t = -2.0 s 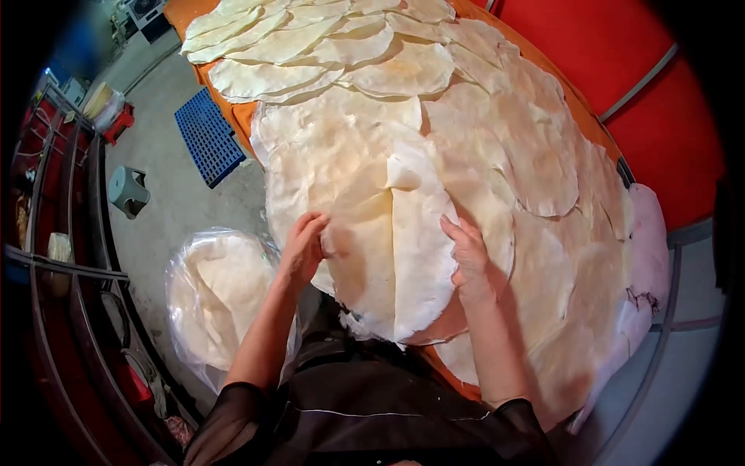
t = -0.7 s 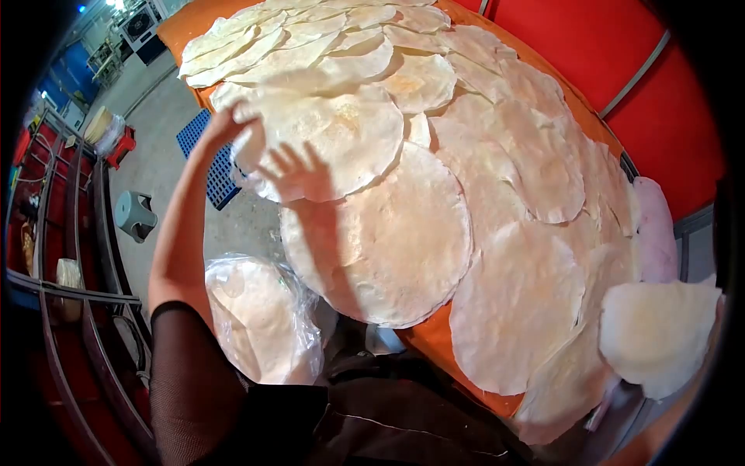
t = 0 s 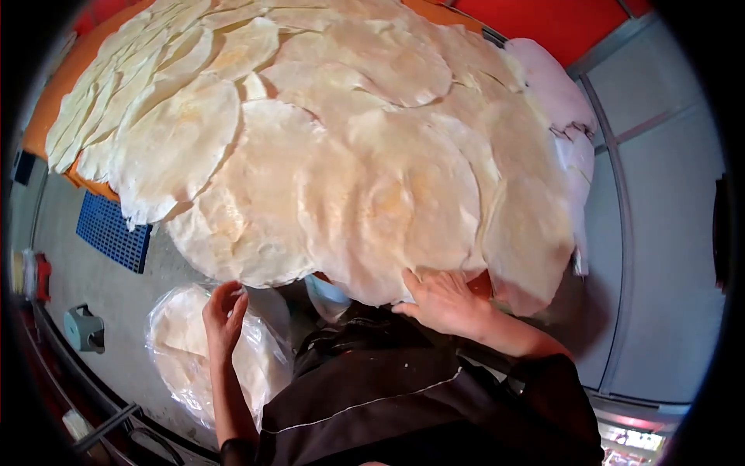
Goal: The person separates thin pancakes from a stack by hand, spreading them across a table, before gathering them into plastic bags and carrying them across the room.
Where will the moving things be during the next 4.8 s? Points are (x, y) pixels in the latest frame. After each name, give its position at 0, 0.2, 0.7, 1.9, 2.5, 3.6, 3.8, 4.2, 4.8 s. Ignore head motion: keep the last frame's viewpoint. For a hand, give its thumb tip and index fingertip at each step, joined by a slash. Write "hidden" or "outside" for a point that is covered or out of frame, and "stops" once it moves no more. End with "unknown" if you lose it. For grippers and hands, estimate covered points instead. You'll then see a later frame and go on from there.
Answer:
thin round pancake: (390, 204) (405, 210) (405, 210) (405, 210) (405, 210) (405, 210) (405, 210) (405, 210) hidden
left hand: (244, 296)/(237, 284) (260, 349)/(251, 338) (364, 401)/(349, 386) outside outside (92, 408)/(93, 408) (65, 371)/(64, 371) (61, 332)/(63, 333) unknown
right hand: (404, 309)/(415, 280) (463, 270)/(466, 248) (554, 272)/(574, 259) (298, 430)/(290, 418) (180, 446)/(175, 437) (69, 329)/(70, 321) (67, 311)/(70, 306) (58, 241)/(62, 241) unknown

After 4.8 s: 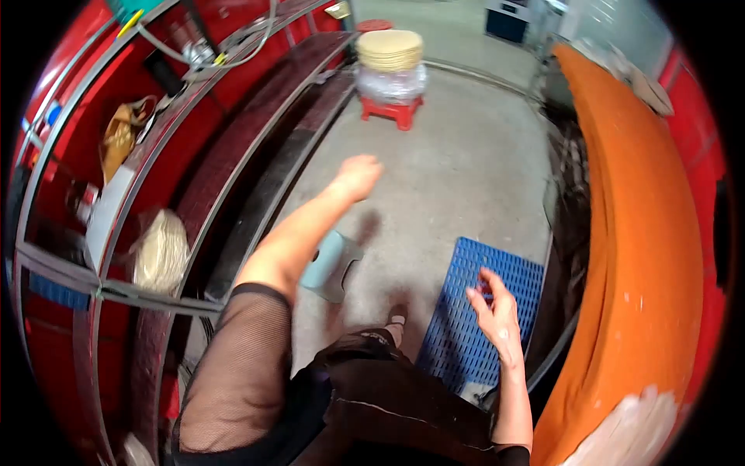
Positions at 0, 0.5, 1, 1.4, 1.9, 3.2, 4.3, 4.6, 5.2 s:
clear plastic bag: (391, 85) (391, 85) (391, 85) (391, 85) (391, 85) (391, 85) (400, 82) (401, 85) (409, 80)
left hand: (365, 180)/(371, 174) (393, 142)/(394, 140) (509, 148)/(510, 148) (521, 118)/(521, 118) (515, 70)/(515, 69) (445, 49)/(448, 53) unknown
right hand: (473, 293)/(484, 274) (383, 154)/(367, 138) (493, 39)/(490, 37) (489, 12)/(487, 10) (482, 6)/(478, 5) (440, 43)/(441, 44) (416, 57)/(418, 60) stops

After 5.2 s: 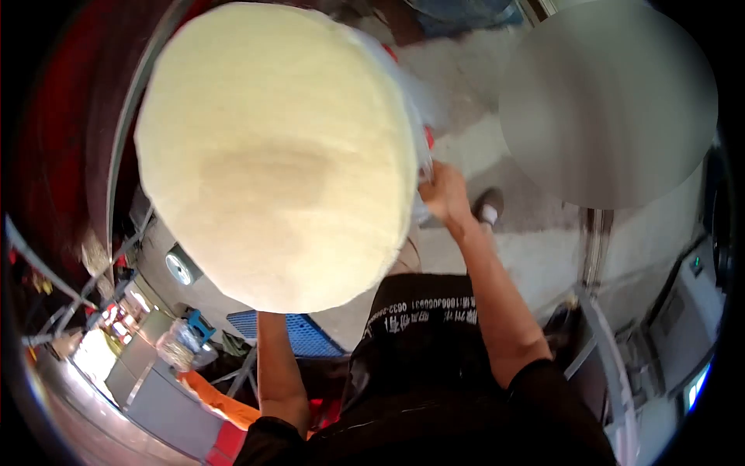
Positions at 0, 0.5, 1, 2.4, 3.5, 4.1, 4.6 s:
clear plastic bag: (410, 128) hidden hidden (354, 72) (303, 75) (335, 48) (364, 39)
right hand: (426, 186)/(428, 176) (360, 254)/(335, 236) (386, 244)/(375, 234) (362, 36)/(366, 39) outside outside (348, 15)/(363, 30)

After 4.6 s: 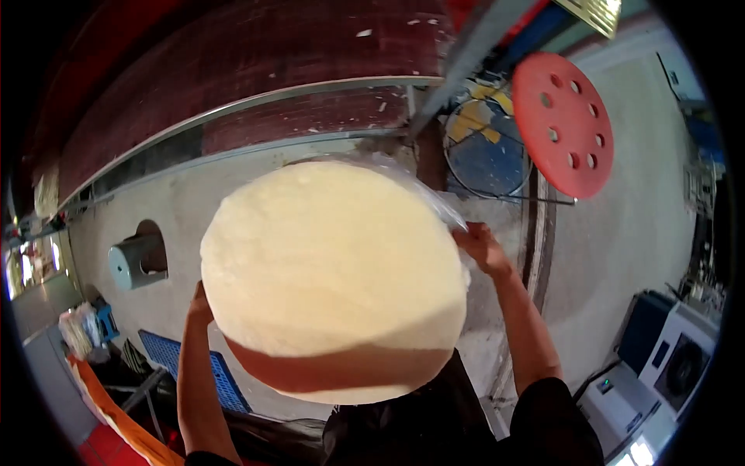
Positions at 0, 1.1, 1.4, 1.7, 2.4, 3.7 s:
clear plastic bag: (402, 175) (418, 215) (430, 234) (427, 248) (427, 203) (250, 205)
left hand: (225, 281)/(231, 274) (279, 354)/(288, 343) (278, 361)/(288, 349) (316, 377)/(326, 365) (295, 381)/(276, 380) (219, 277)/(209, 268)
right hand: (455, 230)/(452, 238) (446, 251)/(444, 237) (471, 263)/(472, 248) (442, 327)/(454, 305) (452, 314)/(451, 301) (425, 157)/(432, 150)

